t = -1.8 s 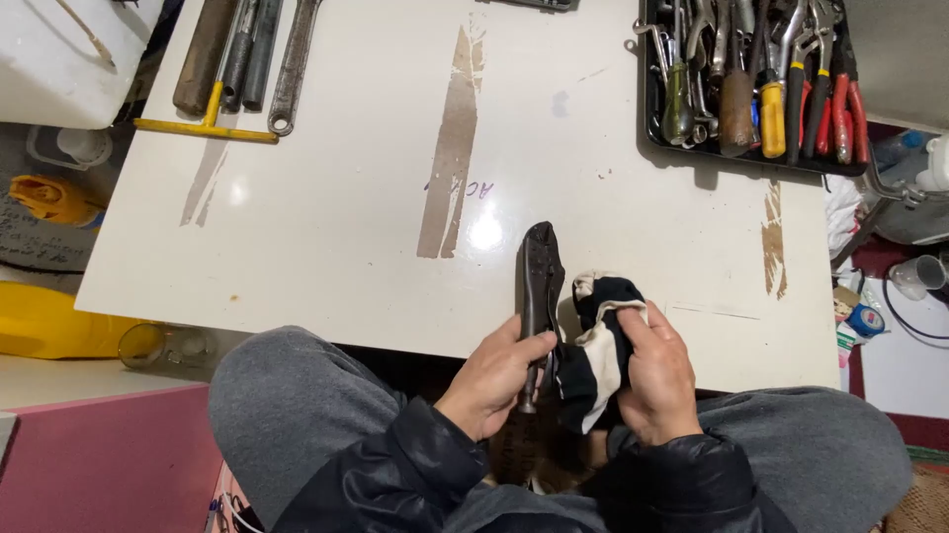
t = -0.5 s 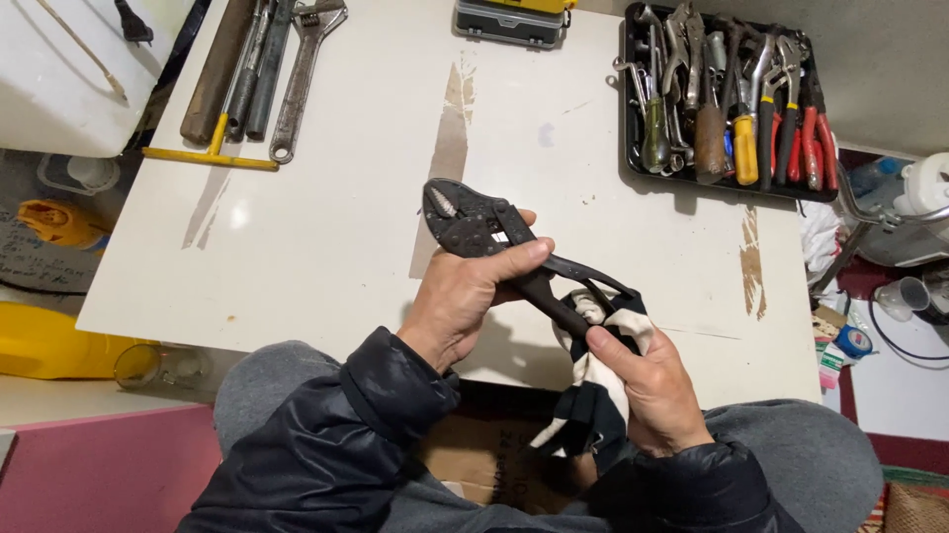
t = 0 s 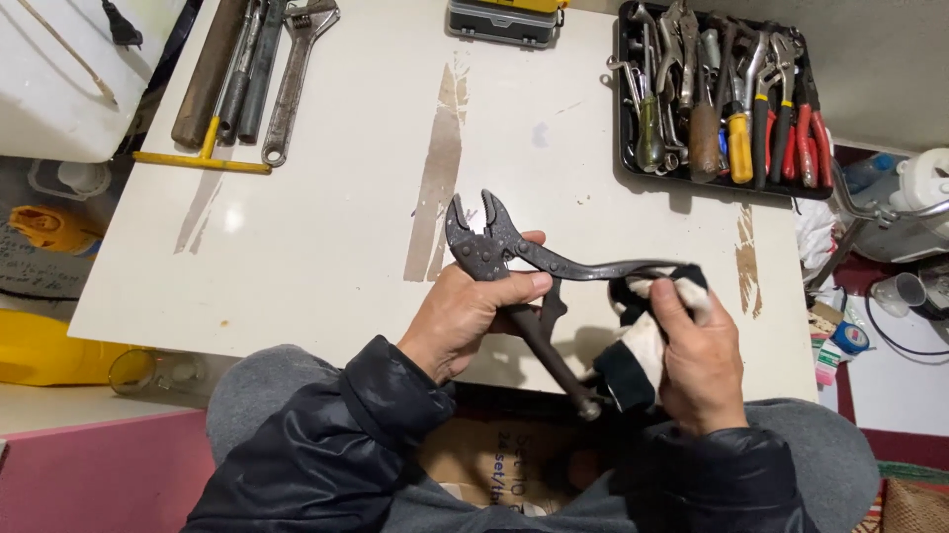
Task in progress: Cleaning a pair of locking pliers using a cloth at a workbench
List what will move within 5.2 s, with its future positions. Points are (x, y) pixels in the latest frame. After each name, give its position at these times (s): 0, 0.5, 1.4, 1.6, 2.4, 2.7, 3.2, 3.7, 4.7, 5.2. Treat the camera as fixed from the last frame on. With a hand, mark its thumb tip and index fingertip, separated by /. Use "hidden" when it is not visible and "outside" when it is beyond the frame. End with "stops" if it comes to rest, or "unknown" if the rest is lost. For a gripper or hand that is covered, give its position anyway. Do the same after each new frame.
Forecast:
black locking pliers: (507, 264) (503, 259) (450, 231) (453, 230) (479, 241) (481, 246) (506, 249) (492, 245) (488, 217) (532, 245)
black and white striped cloth: (641, 338) (556, 338) (651, 302) (666, 275) (573, 319) (529, 326) (541, 369) (524, 353) (721, 260) (590, 365)
left hand: (552, 281)/(539, 241) (538, 275)/(534, 243) (489, 228)/(479, 193) (489, 231)/(478, 197) (517, 251)/(511, 213) (517, 252)/(508, 219) (542, 262)/(552, 221) (526, 252)/(520, 282) (525, 250)/(524, 266) (550, 261)/(540, 278)
right hand: (648, 277)/(640, 277) (531, 367)/(558, 302) (674, 279)/(665, 288) (703, 271)/(701, 249) (600, 284)/(557, 307) (553, 354)/(546, 298) (540, 347)/(528, 357) (538, 345)/(520, 357) (753, 254)/(736, 228) (605, 314)/(569, 321)

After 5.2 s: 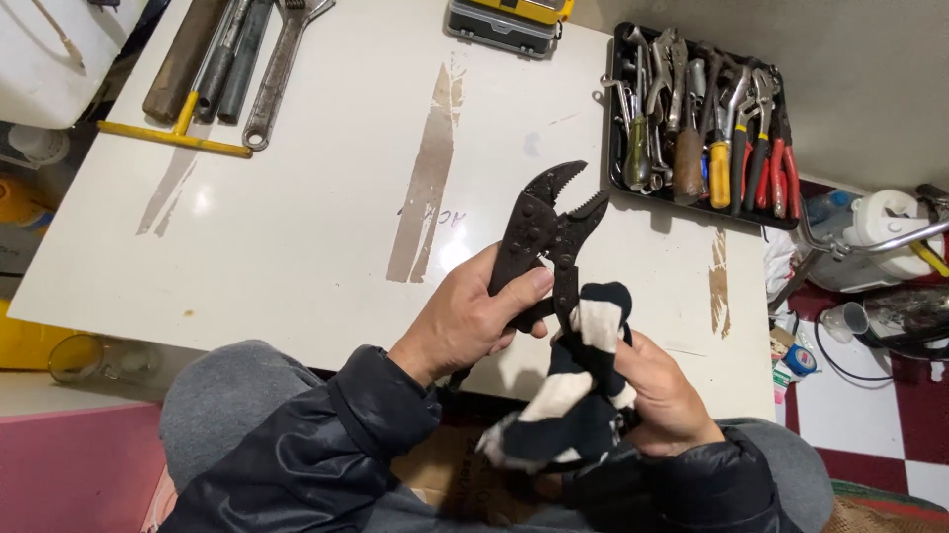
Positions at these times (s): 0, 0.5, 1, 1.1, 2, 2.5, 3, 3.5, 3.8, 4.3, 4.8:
black locking pliers: (531, 255) (524, 251) (541, 268) (544, 267) (551, 275) (572, 272) (564, 252) (571, 259) (555, 240) (547, 233) (537, 234)
black and white striped cloth: (575, 378) (585, 324) (580, 295) (593, 289) (605, 287) (636, 289) (586, 330) (611, 298) (587, 333) (593, 330) (577, 293)
left hand: (549, 273)/(535, 288) (524, 253)/(509, 294) (536, 273)/(531, 316) (536, 273)/(534, 315) (547, 286)/(537, 323) (531, 303)/(525, 347) (514, 279)/(513, 326) (526, 289)/(522, 334) (509, 271)/(508, 317) (503, 270)/(511, 318) (501, 260)/(525, 297)
right hand: (594, 328)/(557, 332) (581, 333)/(570, 305) (568, 281)/(556, 291) (575, 287)/(566, 287) (585, 274)/(606, 266) (622, 274)/(641, 256) (573, 356)/(575, 308) (584, 287)/(592, 281) (569, 348)/(568, 312) (591, 307)/(585, 295) (546, 340)/(526, 291)

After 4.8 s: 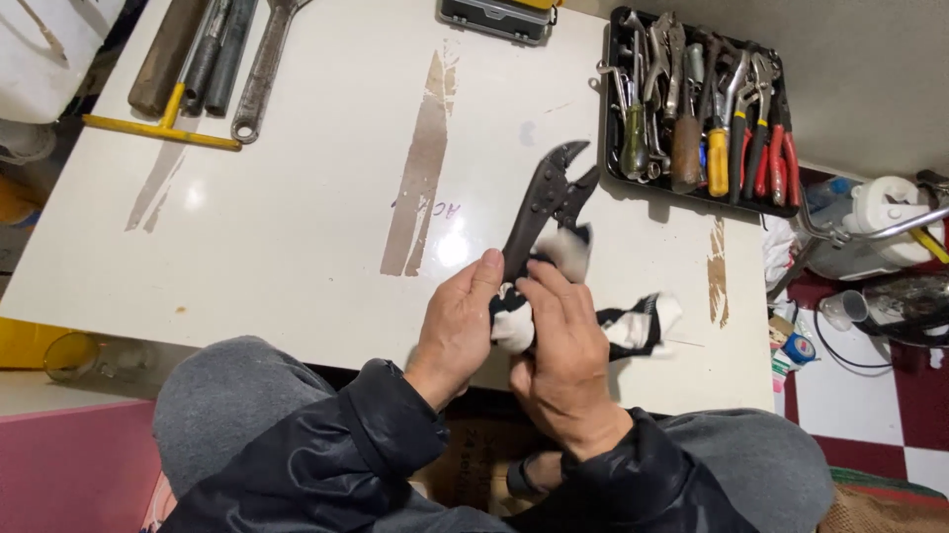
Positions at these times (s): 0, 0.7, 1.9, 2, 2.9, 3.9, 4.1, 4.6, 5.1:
black locking pliers: (531, 222) (537, 228) (552, 239) (556, 245) (569, 289) (533, 276) stops
black and white striped cloth: (571, 281) (544, 286) (576, 304) (575, 307) (584, 327) (526, 311) (599, 269) (579, 282) (574, 289)
left hand: (494, 249)/(520, 287) (499, 263)/(524, 300) (516, 277)/(534, 275) (527, 279)/(535, 265) (548, 332)/(513, 276) (518, 346)/(486, 281) (529, 336)/(484, 277) (530, 342)/(497, 273) (532, 344)/(498, 274)
right hand: (540, 330)/(519, 280) (539, 301)/(543, 274) (567, 284)/(568, 281) (570, 279)/(570, 274) (571, 325)/(571, 298) (531, 338)/(522, 292) (594, 294)/(617, 263) (584, 308)/(588, 276) (581, 286)/(595, 265)

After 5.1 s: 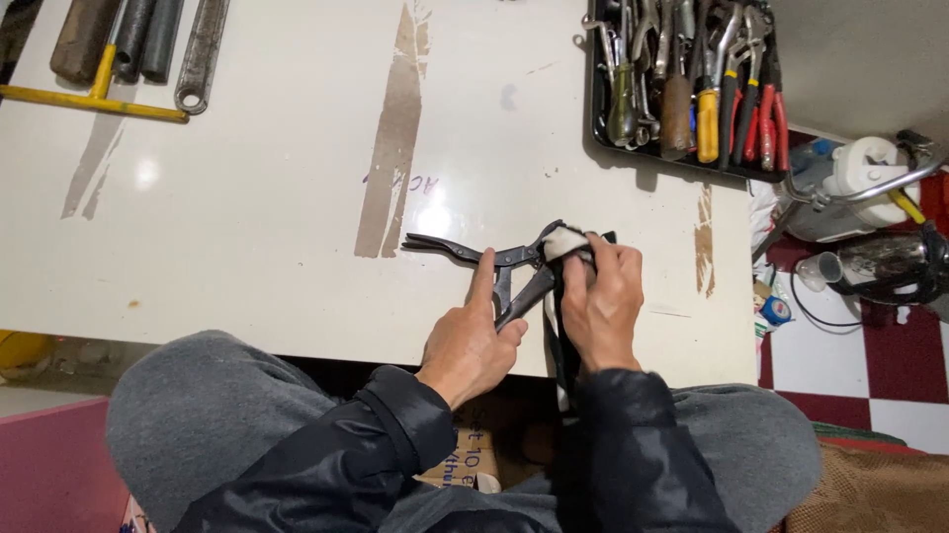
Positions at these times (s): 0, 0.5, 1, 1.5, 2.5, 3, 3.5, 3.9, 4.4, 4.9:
black locking pliers: (522, 264) (521, 266) (508, 266) (504, 267) (500, 265) (507, 272) (514, 268) (529, 276) (536, 280) (539, 284)
black and white striped cloth: (564, 266) (570, 284) (535, 268) (535, 280) (537, 251) (530, 310) (542, 275) (540, 299) (558, 324) (556, 313)
left hand: (523, 327)/(484, 254) (519, 319)/(480, 256) (518, 320)/(480, 256) (519, 320)/(482, 255) (519, 324)/(480, 256) (520, 324)/(490, 305) (519, 327)/(496, 286) (514, 332)/(515, 281) (516, 331)/(542, 288) (521, 333)/(540, 290)
right hand: (571, 263)/(585, 241) (591, 243)/(608, 233) (538, 254)/(550, 238) (537, 279)/(548, 266) (537, 258)/(542, 243) (534, 309)/(535, 292) (548, 256)/(551, 240) (542, 281)/(541, 261) (573, 263)/(563, 252) (568, 276)/(568, 254)

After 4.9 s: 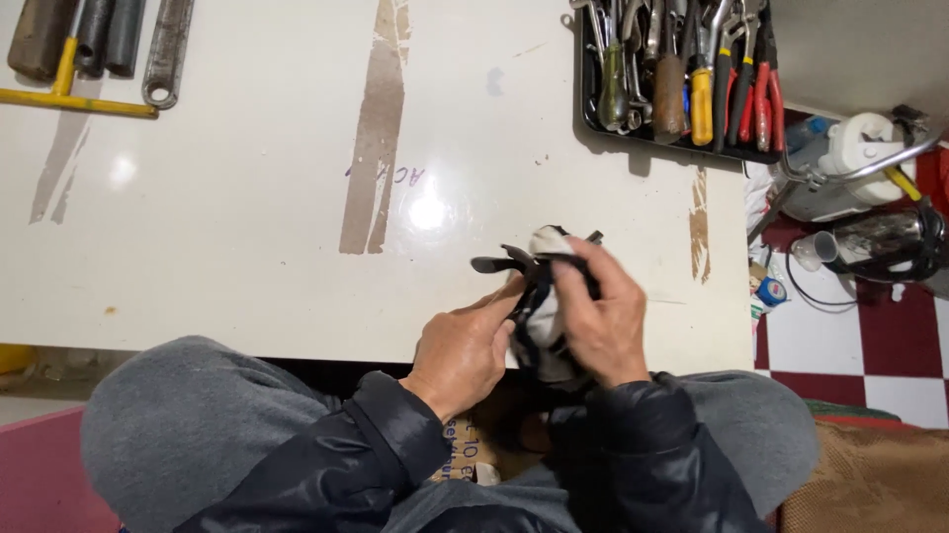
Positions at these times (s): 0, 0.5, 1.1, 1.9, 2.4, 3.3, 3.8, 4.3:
black locking pliers: (528, 274) (539, 280) (538, 282) (529, 271) (528, 264) (517, 258) stops
black and white striped cloth: (546, 303) (557, 313) (573, 300) (553, 318) (552, 305) (535, 312) (520, 318) (521, 321)
left hand: (510, 324)/(529, 280) (504, 325)/(530, 282) (502, 324)/(525, 285) (502, 320)/(505, 272) (502, 314)/(495, 267) stops
right hand: (557, 265)/(556, 242) (593, 251)/(590, 234) (623, 235)/(622, 223) (590, 286)/(595, 278) (585, 280)/(608, 267) (562, 293)/(570, 264) (552, 310)/(544, 278) (546, 310)/(541, 281)

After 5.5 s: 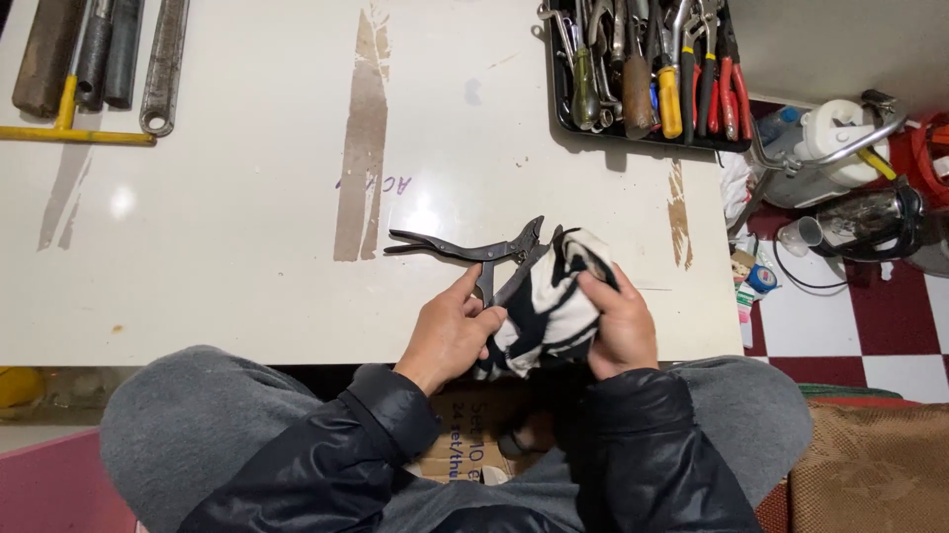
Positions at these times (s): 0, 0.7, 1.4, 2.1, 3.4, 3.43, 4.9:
black locking pliers: (501, 259) (549, 215) (486, 264) (485, 271) (560, 233) (563, 230) (494, 181)
black and white striped cloth: (552, 303) (628, 289) (509, 249) (493, 248) (666, 217) (662, 218) (553, 263)
left hand: (494, 313)/(472, 270) (501, 261)/(518, 247) (459, 264)/(481, 306) (469, 274)/(479, 295) (494, 261)/(511, 259) (495, 257)/(512, 257) (496, 199)/(500, 204)
right hand: (581, 277)/(578, 253) (670, 258)/(672, 227) (525, 264)/(512, 230) (502, 270)/(501, 243) (723, 150)/(688, 141) (697, 159)/(669, 147) (545, 246)/(531, 240)

